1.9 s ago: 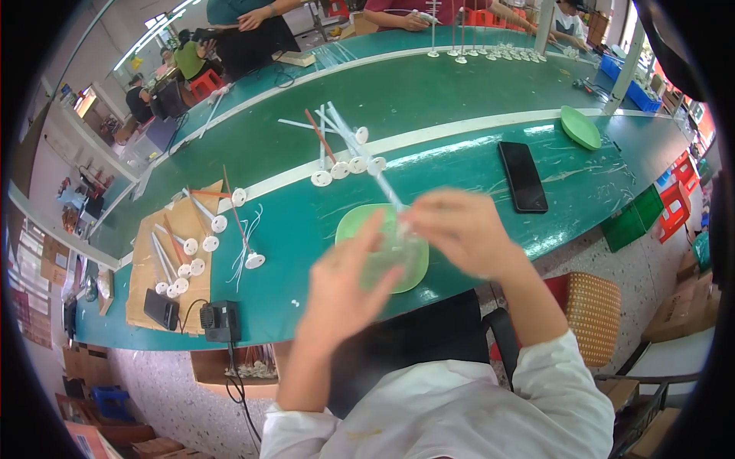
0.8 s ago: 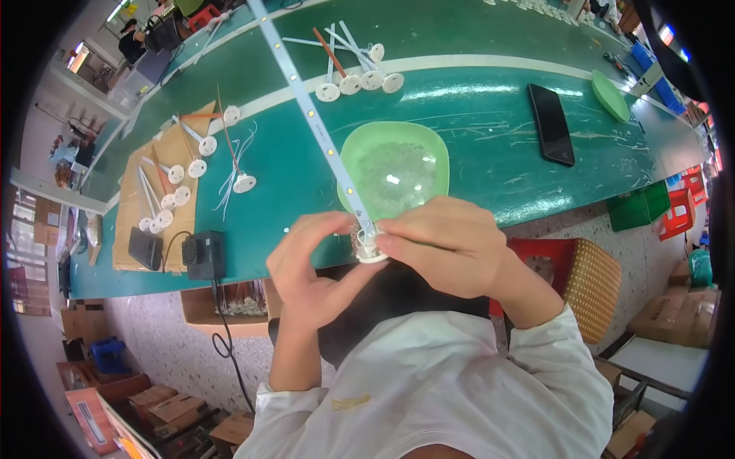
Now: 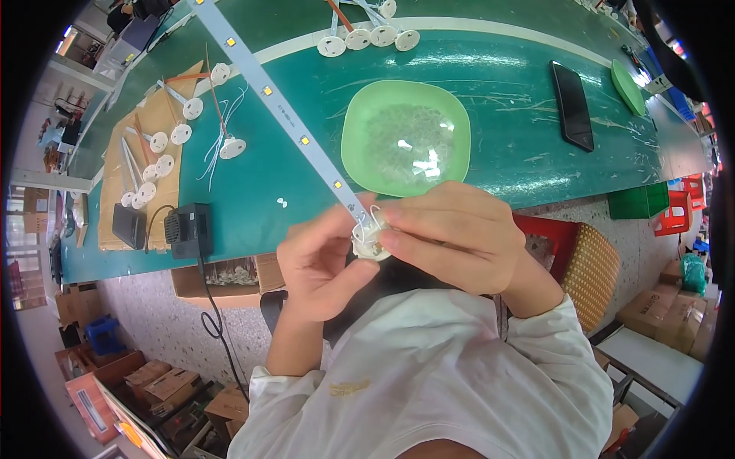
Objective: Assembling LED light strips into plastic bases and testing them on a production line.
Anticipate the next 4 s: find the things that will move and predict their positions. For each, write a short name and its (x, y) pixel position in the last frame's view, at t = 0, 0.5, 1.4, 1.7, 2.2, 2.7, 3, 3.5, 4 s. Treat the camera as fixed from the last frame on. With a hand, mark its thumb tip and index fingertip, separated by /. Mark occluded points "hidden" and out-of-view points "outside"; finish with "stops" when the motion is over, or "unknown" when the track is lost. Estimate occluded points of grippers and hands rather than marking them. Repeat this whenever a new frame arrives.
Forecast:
LED strip with round white base: (299, 132) (234, 133) (199, 110) (189, 123) (206, 104) (220, 203) (289, 233) (305, 210) (267, 198)
left hand: (375, 268)/(359, 193) (360, 244)/(346, 193) (371, 214)/(335, 127) (365, 206)/(323, 123) (379, 223)/(347, 134) (398, 279)/(367, 153) (382, 299)/(376, 189) (383, 307)/(384, 203) (402, 280)/(391, 198)
right hand: (402, 244)/(393, 237) (423, 154)/(417, 142) (390, 204)/(392, 191) (404, 232)/(411, 217) (409, 245)/(420, 239) (450, 241)/(462, 233) (432, 245)/(440, 240) (428, 255)/(433, 245) (410, 251)/(417, 245)

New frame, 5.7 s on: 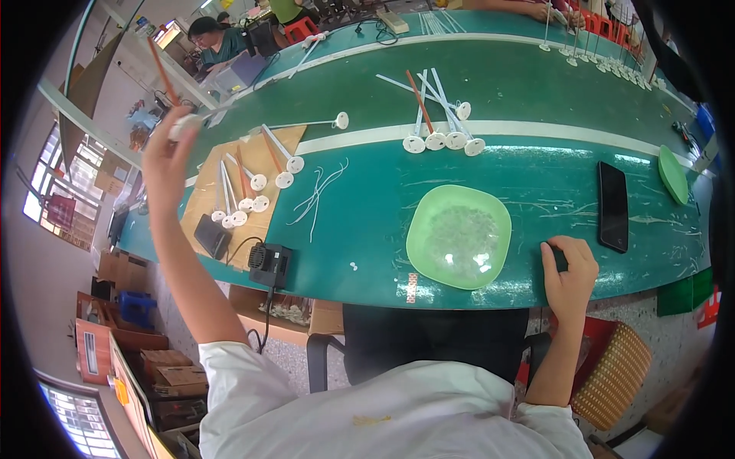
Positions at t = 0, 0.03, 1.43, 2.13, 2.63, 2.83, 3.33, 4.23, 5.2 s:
orange-backed LED strip with round white base: (424, 110) (424, 110) (424, 110) (395, 83) (417, 134) (425, 123) (435, 125) stops
left hand: (196, 128)/(192, 110) (198, 126)/(193, 110) (295, 178)/(297, 158) (428, 131)/(426, 124) (452, 189)/(456, 161) (453, 191)/(455, 163) (447, 175)/(447, 144) (447, 179)/(452, 150) (445, 178)/(450, 164)
right hand: (551, 247)/(556, 242) (551, 247)/(555, 242) (547, 250)/(552, 243) (520, 178)/(526, 167) (460, 177)/(456, 153) (465, 181)/(458, 163) (473, 167)/(467, 151) (468, 177)/(469, 175) (466, 180)/(462, 174)

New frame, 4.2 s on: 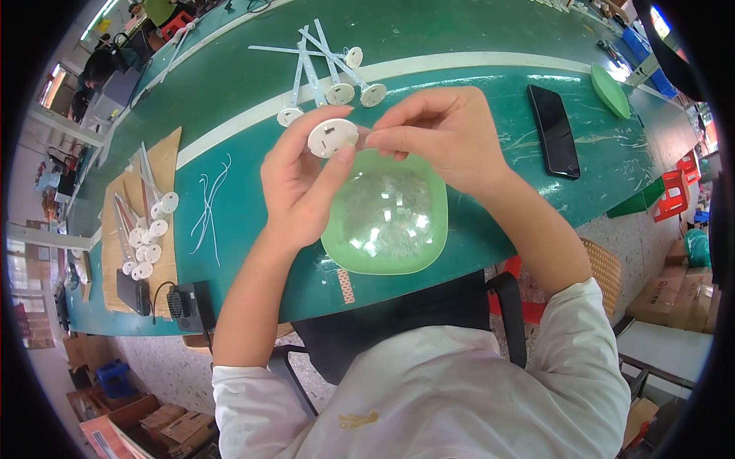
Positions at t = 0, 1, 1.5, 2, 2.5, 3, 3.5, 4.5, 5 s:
orange-backed LED strip with round white base: (317, 90) (318, 84) (258, 108) (263, 152) (266, 153) (268, 157) hidden hidden hidden
LED strip with round white base: (339, 63) (339, 63) (339, 63) (339, 63) (339, 63) (339, 63) (339, 63) (331, 61) (272, 81)
left hand: (350, 149)/(347, 110) (347, 147)/(349, 128) (345, 152)/(332, 88) (362, 180)/(339, 102) (358, 174)/(349, 106) (359, 178)/(343, 110) (133, 179)/(134, 177) (310, 114)/(300, 109) (370, 171)/(366, 116)
right hand: (377, 138)/(378, 135) (375, 143)/(368, 136) (382, 142)/(380, 133) (387, 147)/(384, 143) (388, 149)/(387, 143) (385, 155)/(376, 147) (392, 119)/(390, 110) (380, 100)/(371, 88) (360, 174)/(331, 165)

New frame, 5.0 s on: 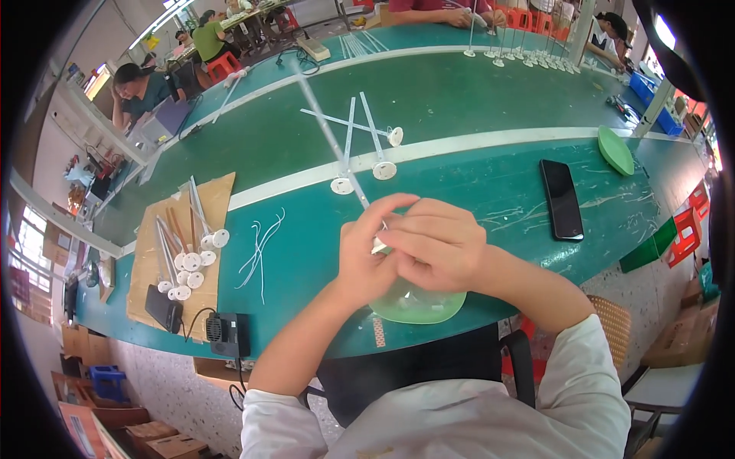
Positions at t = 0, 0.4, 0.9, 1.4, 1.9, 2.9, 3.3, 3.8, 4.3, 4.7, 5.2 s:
LED strip with round white base: (342, 161) (368, 156) (303, 160) (324, 173) (332, 172) (344, 175) (357, 179) (357, 177) (346, 168) (347, 172) (338, 171)
left hand: (409, 240)/(411, 197) (415, 241)/(413, 197) (360, 191)/(364, 185) (383, 205)/(383, 203) (385, 204)/(384, 198) (390, 221)/(377, 209) (391, 242)/(385, 227) (389, 231)/(378, 218) (388, 222)/(375, 205) (388, 221)/(375, 209) (381, 213)/(365, 202)
right hand: (404, 242)/(386, 234) (406, 245)/(390, 236) (408, 234)/(399, 206) (424, 280)/(424, 277) (406, 250)/(405, 243) (412, 231)/(409, 216) (418, 238)/(424, 222) (414, 246)/(408, 235) (405, 200)/(398, 203) (402, 213)/(403, 211) (404, 212)/(401, 208)

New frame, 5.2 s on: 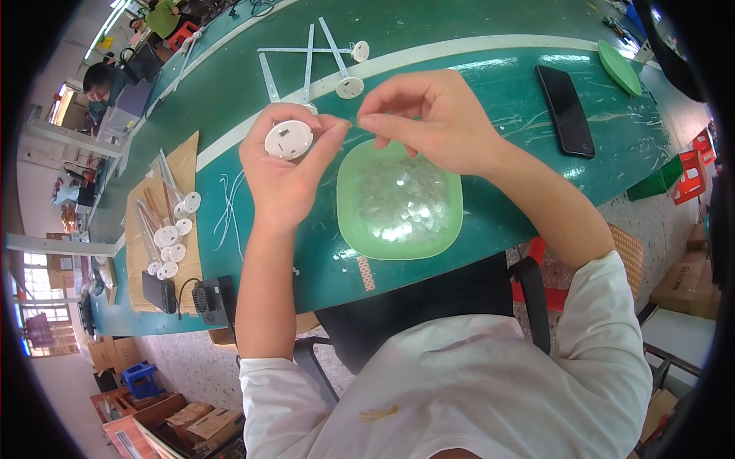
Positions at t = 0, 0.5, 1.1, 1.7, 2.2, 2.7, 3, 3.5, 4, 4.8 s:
LED strip with round white base: (273, 93) (271, 93) (244, 154) (254, 151) (130, 141) hidden hidden hidden hidden hidden
LED strip with round white base: (309, 70) (309, 70) (309, 70) (309, 70) (309, 70) (309, 70) (309, 70) (277, 60) (318, 60) (276, 75)
left hand: (340, 132)/(318, 123) (340, 136)/(324, 119) (330, 143)/(327, 77) (353, 152)/(352, 93) (188, 124)/(193, 112) (138, 259)/(135, 235) (260, 103)/(252, 99) (316, 107)/(303, 90) (357, 140)/(361, 111) (353, 129)/(346, 89)
right hand: (366, 125)/(364, 122) (366, 133)/(367, 132) (374, 132)/(372, 124) (373, 141)/(374, 135) (377, 116)/(371, 95) (368, 113)/(373, 110) (379, 106)/(384, 103) (379, 116)/(372, 101) (374, 133)/(376, 124) (367, 125)/(360, 112)

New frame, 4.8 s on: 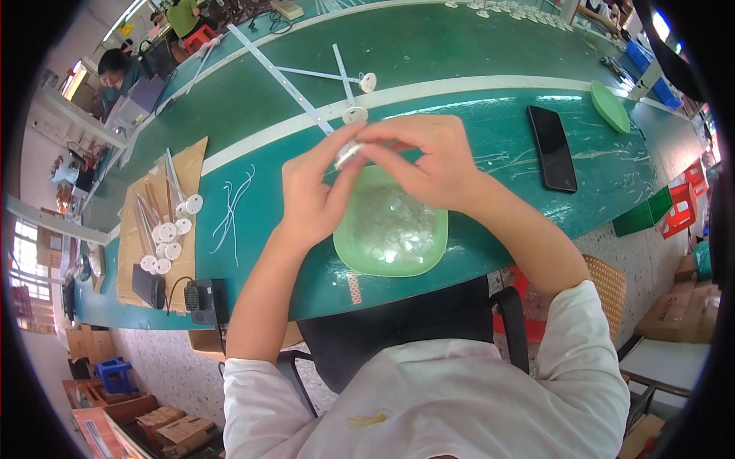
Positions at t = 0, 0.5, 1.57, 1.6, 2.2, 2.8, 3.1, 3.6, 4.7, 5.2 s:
LED strip with round white base: (295, 96) (289, 90) (296, 108) (296, 108) (266, 151) (266, 172) (262, 164) (121, 188) hidden hidden
LED strip with round white base: (346, 83) (346, 83) (346, 83) (346, 83) (346, 83) (346, 83) (346, 83) (346, 83) (342, 67) (322, 104)
left hand: (358, 155)/(356, 118) (354, 159)/(355, 118) (352, 160)/(341, 143) (353, 161)/(342, 143) (348, 161)/(346, 109) (354, 174)/(343, 120) (351, 165)/(341, 118) (133, 199)/(135, 196) (363, 120)/(362, 101) (352, 177)/(338, 147)
right hand: (371, 153)/(367, 140) (412, 239)/(404, 234) (379, 171)/(376, 164) (378, 165)/(376, 161) (382, 151)/(380, 147) (377, 166)/(375, 159) (365, 162)/(360, 153) (384, 139)/(378, 124) (390, 125)/(390, 112) (367, 174)/(359, 161)

